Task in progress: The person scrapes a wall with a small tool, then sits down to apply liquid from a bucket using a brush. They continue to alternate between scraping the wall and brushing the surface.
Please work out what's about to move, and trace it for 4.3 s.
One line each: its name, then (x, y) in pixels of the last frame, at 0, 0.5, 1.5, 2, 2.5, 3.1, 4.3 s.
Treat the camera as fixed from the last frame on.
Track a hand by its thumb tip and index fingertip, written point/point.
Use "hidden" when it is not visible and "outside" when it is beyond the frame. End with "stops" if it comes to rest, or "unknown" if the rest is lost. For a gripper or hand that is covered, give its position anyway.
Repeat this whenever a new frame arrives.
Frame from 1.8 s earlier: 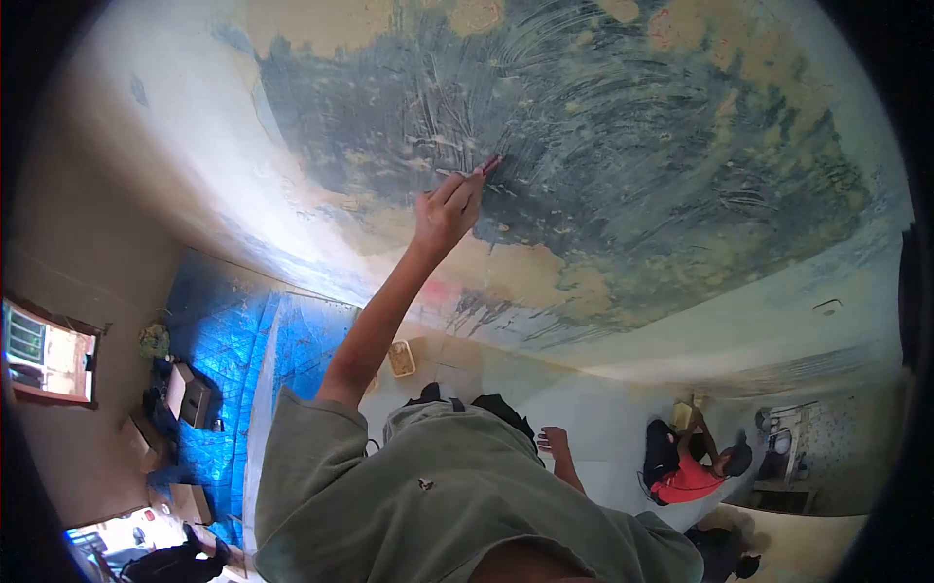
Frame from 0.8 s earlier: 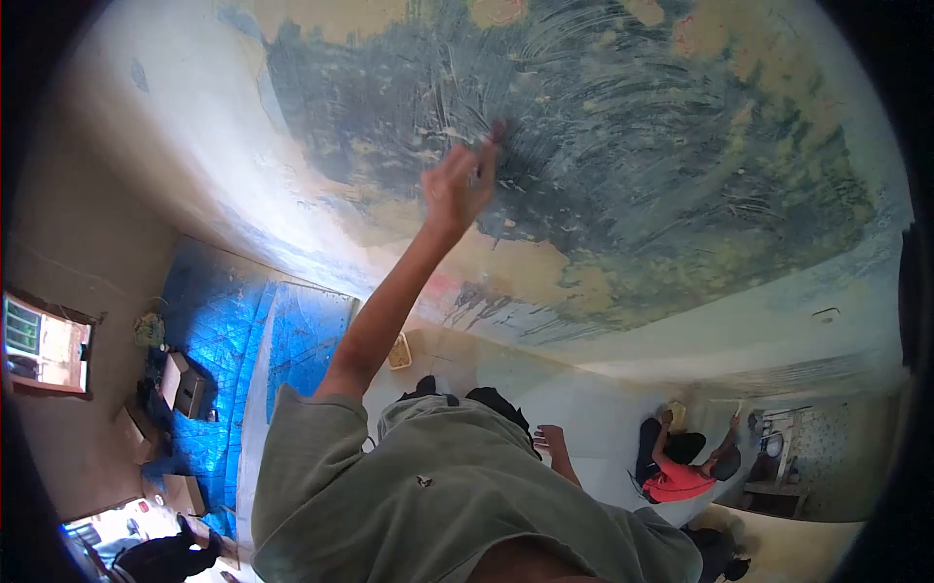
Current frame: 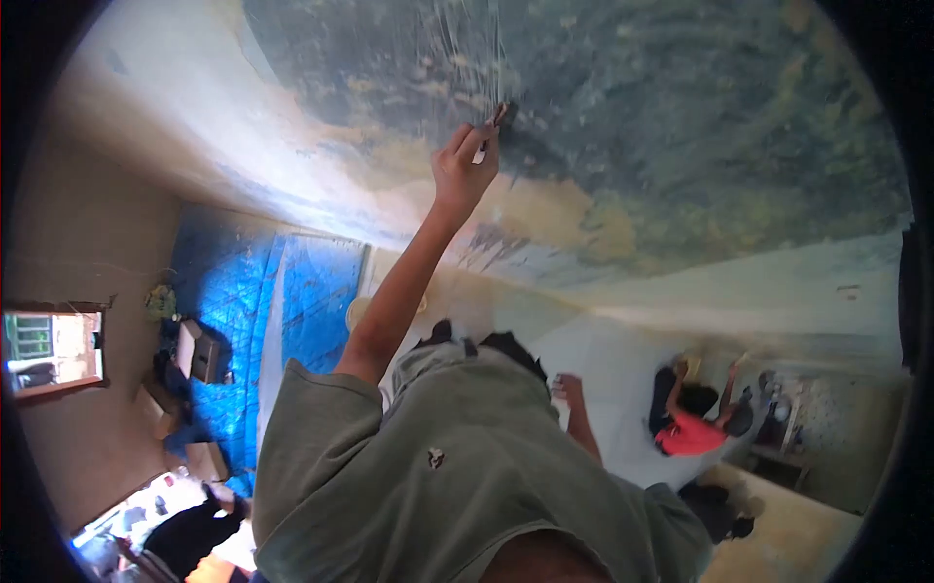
small flat folded scraping pad: (498, 117) (488, 113) (467, 106) (639, 112) (664, 135) (617, 180) hidden

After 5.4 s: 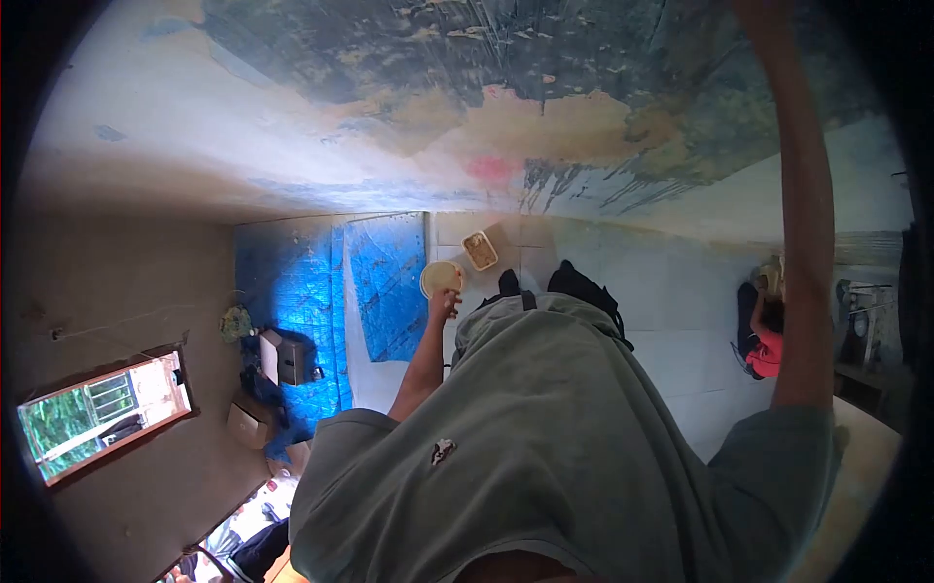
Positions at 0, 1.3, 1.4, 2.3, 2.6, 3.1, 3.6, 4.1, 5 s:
small flat folded scraping pad: hidden outside hidden hidden hidden outside hidden hidden (752, 188)
left hand: (453, 292)/(458, 291) (456, 291)/(456, 295) (453, 298)/(453, 301) (451, 297)/(455, 296) (457, 302)/(461, 302) (449, 300)/(453, 298) (448, 299)/(451, 301) (455, 291)/(460, 290) (564, 216)/(565, 214)

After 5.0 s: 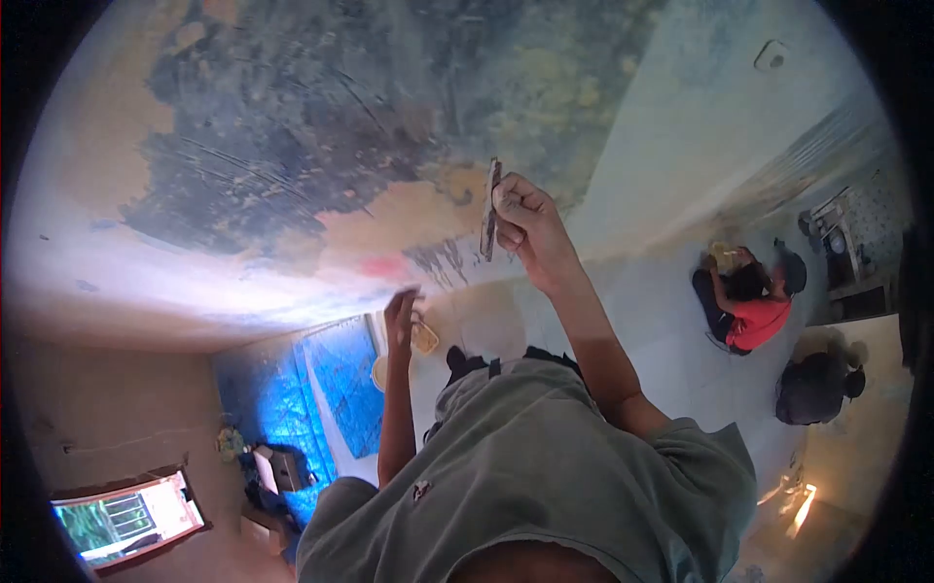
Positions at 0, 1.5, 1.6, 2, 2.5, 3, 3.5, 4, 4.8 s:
small flat folded scraping pad: (490, 210) (394, 306) (384, 310) (382, 319) (449, 318) (575, 323) (554, 304) (591, 29) outside
left hand: (411, 297)/(418, 294) (392, 333)/(391, 323) (379, 336)/(377, 327) (380, 345)/(378, 339) (449, 352)/(449, 345) (561, 344)/(557, 336) (537, 319)/(537, 313) (361, 289)/(366, 287) (328, 268)/(344, 266)
right hand: (497, 193)/(497, 195) (394, 317)/(399, 311) (377, 321)/(382, 313) (377, 340)/(379, 327) (446, 337)/(451, 327) (572, 338)/(571, 326) (554, 316)/(548, 307) (556, 56)/(575, 40) outside

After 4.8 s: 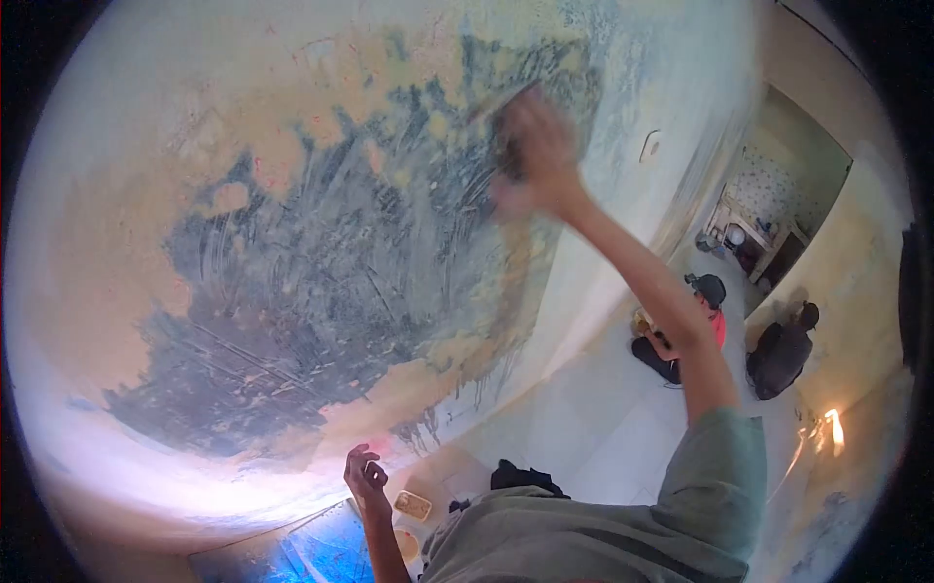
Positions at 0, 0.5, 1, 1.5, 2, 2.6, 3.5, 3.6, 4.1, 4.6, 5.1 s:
small flat folded scraping pad: (509, 101) (437, 187) (482, 95) (542, 53) (524, 83) (450, 182) (519, 149) (523, 122) (498, 181) (551, 55) (515, 65)
left hand: (358, 456)/(369, 451) (352, 457)/(363, 450) (344, 457)/(353, 448) (335, 464)/(344, 452) (384, 515)/(396, 516) (392, 536)/(399, 537) (455, 516)/(454, 516) (459, 515)/(457, 515) (472, 516)/(457, 518) (447, 530)/(437, 528) (422, 526)/(411, 522)
right hand: (504, 152)/(526, 89) (496, 166)/(511, 104) (466, 215)/(452, 155) (483, 191)/(483, 131) (493, 172)/(490, 129) (477, 210)/(469, 167) (553, 175)/(555, 122) (549, 195)/(539, 141) (529, 217)/(512, 183) (510, 138)/(518, 89) (502, 110)/(520, 74)

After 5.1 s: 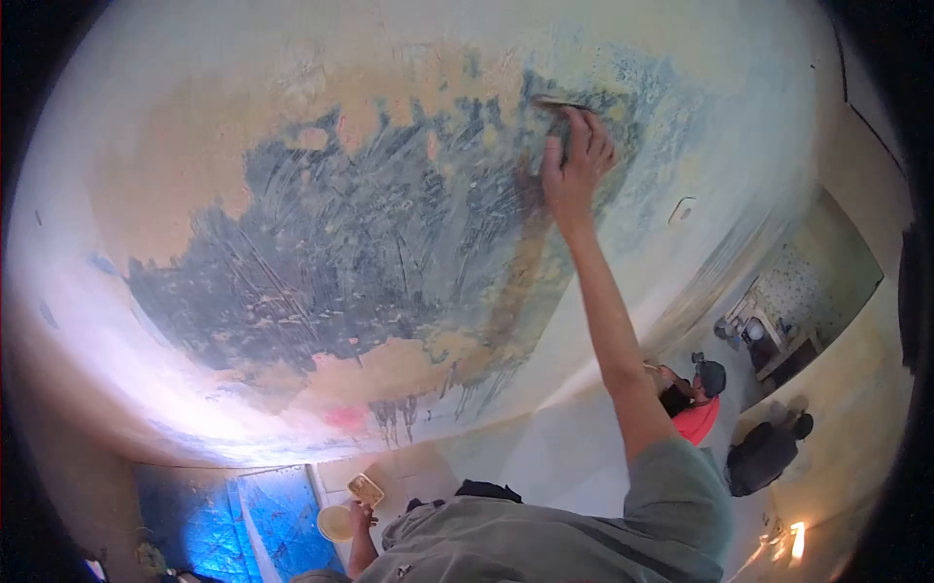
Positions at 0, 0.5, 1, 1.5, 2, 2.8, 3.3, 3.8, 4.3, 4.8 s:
small flat folded scraping pad: (563, 103) (470, 163) (487, 188) (500, 210) (512, 229) (564, 237) (599, 225) (492, 246) (504, 167) (430, 241)
left hand: (367, 506)/(358, 499) (362, 522)/(357, 516) (365, 530)/(363, 530) (358, 517)/(360, 520) (373, 519)/(373, 522) (431, 485)/(428, 488) (431, 520)/(423, 519) (392, 536)/(388, 537) (334, 502)/(337, 504) (341, 525)/(345, 528)
right hand: (544, 137)/(566, 112) (471, 206)/(470, 175) (479, 207)/(494, 176) (501, 206)/(518, 179) (517, 259)/(519, 236) (563, 264)/(567, 247) (577, 251)/(592, 231) (492, 267)/(495, 247) (466, 200)/(492, 167) (412, 264)/(431, 241)

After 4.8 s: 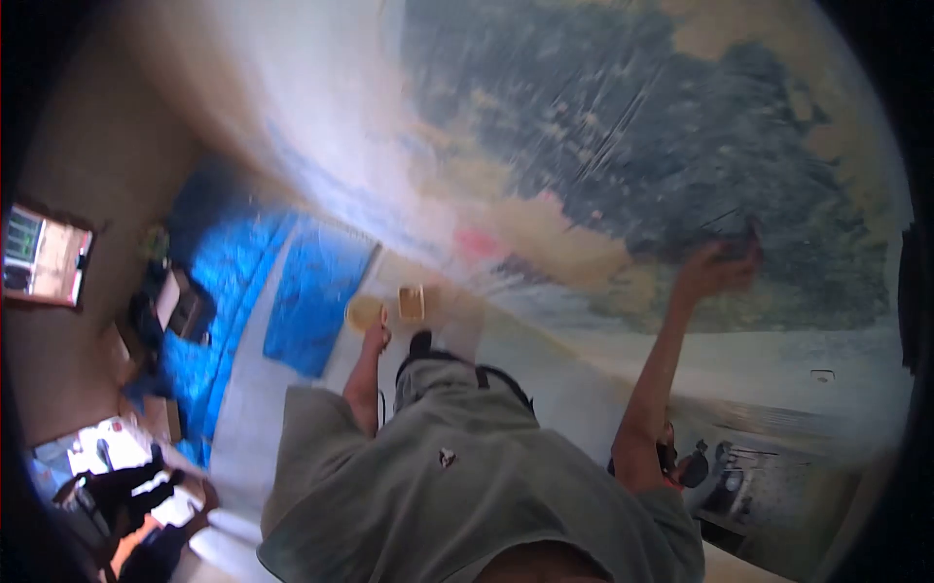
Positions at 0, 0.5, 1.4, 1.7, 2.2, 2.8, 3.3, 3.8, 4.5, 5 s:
small flat folded scraping pad: (752, 239) (533, 341) (453, 317) (449, 300) (450, 297) (455, 301) (474, 311) (544, 329) (534, 295) (532, 297)
left hand: (386, 330)/(386, 334) (380, 383)/(378, 385) (433, 314)/(435, 311) (443, 283)/(445, 280) (443, 276)/(443, 274) (451, 285)/(452, 279) (450, 295)/(452, 291) (463, 306)/(469, 305) (406, 380)/(407, 369) (387, 395)/(385, 382)
right hand: (724, 235)/(751, 239) (532, 355)/(538, 343) (461, 322)/(459, 318) (456, 303)/(454, 300) (456, 300)/(454, 298) (463, 304)/(459, 302) (482, 317)/(478, 311) (543, 336)/(545, 332) (530, 305)/(535, 300) (532, 308)/(533, 302)

